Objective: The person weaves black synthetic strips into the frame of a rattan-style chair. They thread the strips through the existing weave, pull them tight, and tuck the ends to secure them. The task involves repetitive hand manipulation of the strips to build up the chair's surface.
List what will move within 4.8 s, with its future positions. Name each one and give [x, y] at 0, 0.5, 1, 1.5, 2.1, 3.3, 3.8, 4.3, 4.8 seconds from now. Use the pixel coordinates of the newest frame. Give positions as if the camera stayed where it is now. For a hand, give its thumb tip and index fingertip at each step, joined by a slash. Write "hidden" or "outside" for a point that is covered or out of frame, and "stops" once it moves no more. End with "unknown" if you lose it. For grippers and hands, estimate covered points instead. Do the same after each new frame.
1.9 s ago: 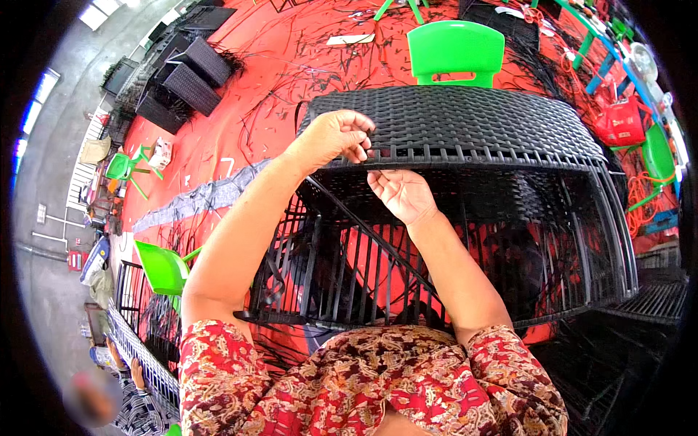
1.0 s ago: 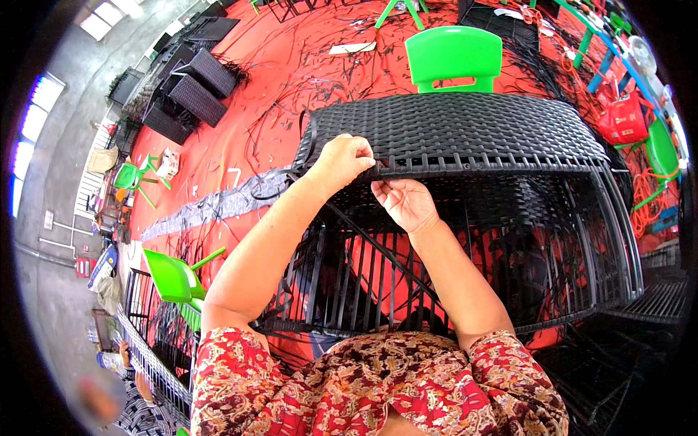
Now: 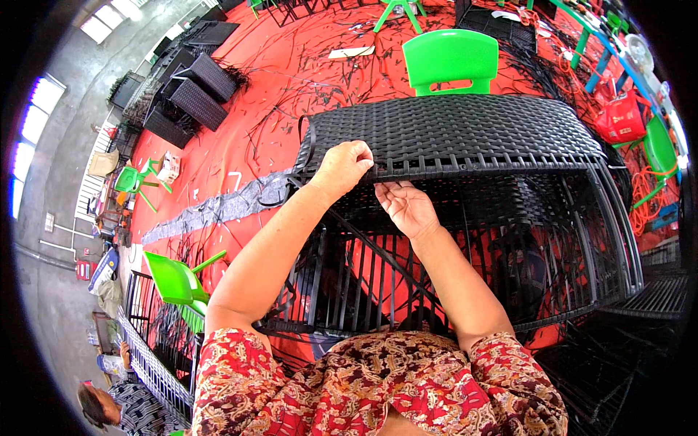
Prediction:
black synthetic weaving strip: [374, 168] [379, 169] [385, 169] [389, 161] [394, 166] [400, 166] [410, 172] [403, 163] [426, 152]
left hand: [368, 163]/[366, 160] [373, 167]/[376, 161] [377, 168]/[379, 164] [384, 160]/[387, 162] [391, 161]/[388, 161] [396, 161]/[392, 158] [400, 173]/[404, 168] [399, 159]/[397, 161] [430, 144]/[431, 146]
right hand: [395, 188]/[392, 168] [392, 187]/[391, 167] [396, 182]/[391, 165] [405, 186]/[399, 170] [413, 185]/[410, 169] [418, 187]/[416, 167] [423, 201]/[423, 189] [417, 188]/[412, 173] [448, 187]/[440, 166]

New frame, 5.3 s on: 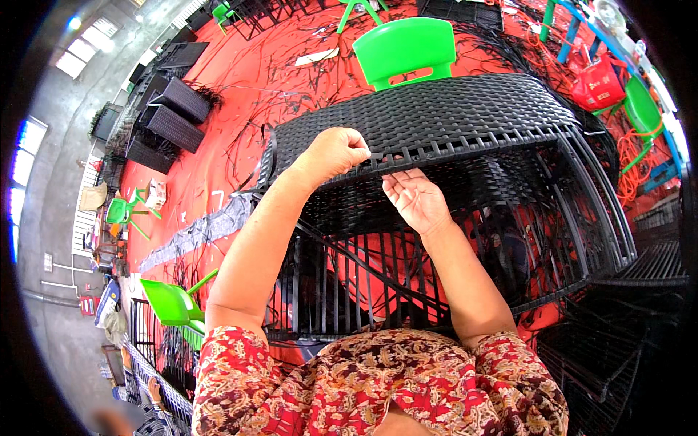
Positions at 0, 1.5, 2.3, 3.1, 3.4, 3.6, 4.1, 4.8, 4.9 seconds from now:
black synthetic weaving strip: [372, 157] [396, 159] [396, 158] [404, 150] [397, 150] [399, 151] [406, 156] [409, 150] [409, 147]
left hand: [368, 154]/[362, 159] [390, 157]/[389, 151] [393, 157]/[390, 152] [412, 135]/[412, 134] [396, 147]/[389, 151] [395, 150]/[389, 154] [402, 153]/[397, 151] [403, 152]/[405, 144] [406, 152]/[410, 141]
right hand: [406, 182]/[398, 159] [417, 176]/[408, 158] [416, 180]/[405, 160] [430, 180]/[419, 163] [428, 181]/[419, 165] [425, 179]/[417, 163] [428, 171]/[424, 154] [418, 172]/[413, 156] [418, 173]/[414, 158]

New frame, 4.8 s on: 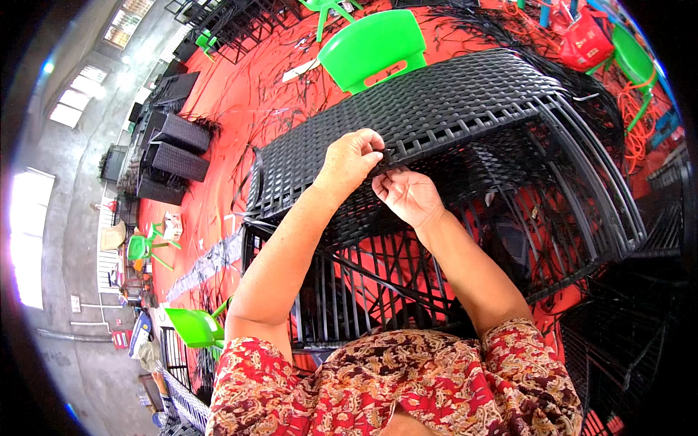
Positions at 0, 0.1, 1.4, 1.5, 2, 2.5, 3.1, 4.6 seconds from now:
black synthetic weaving strip: [384, 154] [384, 151] [387, 145] [385, 146] [397, 137] [411, 126] [401, 133] [408, 145]
left hand: [379, 158]/[380, 149] [380, 157]/[384, 145] [385, 129]/[385, 129] [380, 129]/[380, 127] [394, 138]/[398, 138] [414, 113]/[415, 114] [399, 130]/[393, 135] [404, 142]/[398, 139]
right hand: [397, 174]/[390, 159] [398, 175]/[391, 161] [405, 154]/[399, 150] [401, 149]/[393, 146] [399, 149]/[393, 150] [398, 146]/[394, 148] [409, 152]/[400, 153] [425, 153]/[426, 142]

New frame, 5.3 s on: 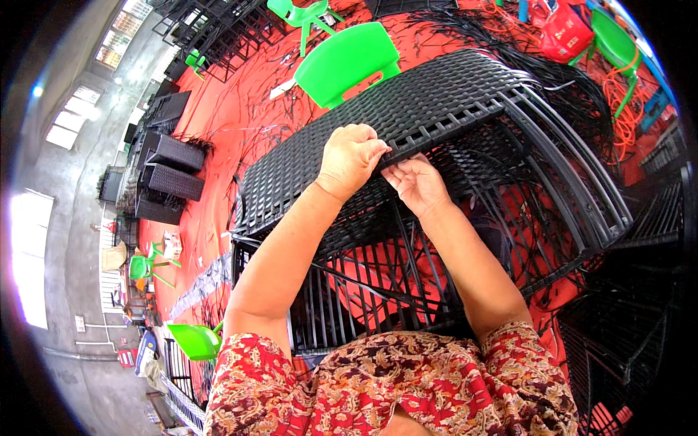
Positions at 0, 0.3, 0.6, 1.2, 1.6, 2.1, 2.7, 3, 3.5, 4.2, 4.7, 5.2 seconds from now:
black synthetic weaving strip: [390, 150] [393, 125] [394, 141] [406, 140] [403, 138] [411, 134] [423, 139] [444, 131] [439, 120] [440, 127] [445, 127] [449, 123]
left hand: [384, 152]/[384, 146] [389, 105]/[394, 107] [394, 136]/[390, 138] [402, 140]/[396, 138] [396, 138]/[400, 133] [406, 140]/[415, 130] [418, 140]/[419, 133] [432, 132]/[433, 127] [433, 130]/[437, 125] [437, 119]/[436, 120] [440, 126]/[439, 123] [443, 127]/[445, 121]
right hand: [402, 160]/[400, 147] [417, 151]/[414, 143] [427, 146]/[425, 138] [426, 144]/[422, 137] [421, 148]/[420, 138] [420, 152]/[420, 136] [436, 147]/[430, 137] [453, 135]/[453, 129] [440, 124]/[454, 124] [472, 136]/[465, 139] [465, 137]/[461, 133] [457, 140]/[458, 125]

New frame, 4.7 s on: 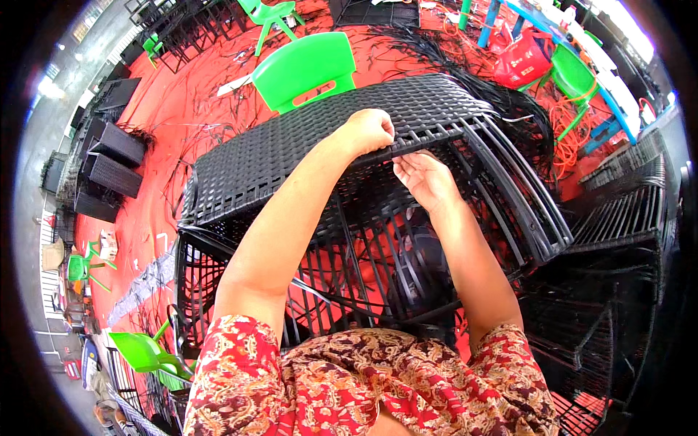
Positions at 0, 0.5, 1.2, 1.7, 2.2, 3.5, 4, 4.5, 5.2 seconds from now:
black synthetic weaving strip: [394, 142] [400, 139] [419, 130] [417, 133] [419, 135] [437, 129] [446, 123] [453, 129] [455, 130]
left hand: [390, 141]/[388, 138] [393, 143]/[395, 137] [422, 125]/[424, 118] [414, 133]/[412, 130] [417, 133]/[413, 130] [437, 126]/[432, 125] [442, 125]/[442, 121] [449, 128]/[449, 122] [451, 127]/[449, 125]
right hand: [413, 153]/[409, 149] [405, 155]/[408, 142] [423, 153]/[424, 144] [419, 153]/[421, 147] [428, 150]/[433, 140] [444, 146]/[448, 143] [448, 146]/[457, 135] [453, 149]/[463, 136] [457, 147]/[468, 132]

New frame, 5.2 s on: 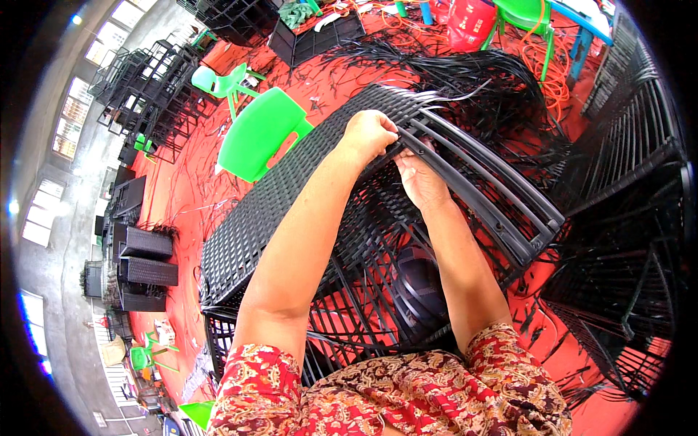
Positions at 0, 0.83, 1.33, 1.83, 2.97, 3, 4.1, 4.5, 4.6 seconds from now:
black synthetic weaving strip: [398, 138] [410, 127] [412, 130] [409, 131] [427, 123] [426, 127] [423, 124] [469, 94] [465, 95]
left hand: [396, 137]/[394, 134] [411, 120]/[410, 123] [415, 126]/[407, 131] [405, 128]/[403, 133] [424, 125]/[420, 129] [423, 126]/[416, 131] [332, 161]/[332, 145] [197, 292]/[199, 292] [206, 295]/[209, 293]
right hand: [404, 157]/[410, 135] [433, 146]/[432, 133] [428, 146]/[429, 133] [413, 192]/[412, 193] [438, 123]/[444, 129] [437, 125]/[444, 130] [451, 93]/[455, 93] [496, 56]/[498, 58] [496, 55]/[495, 58]

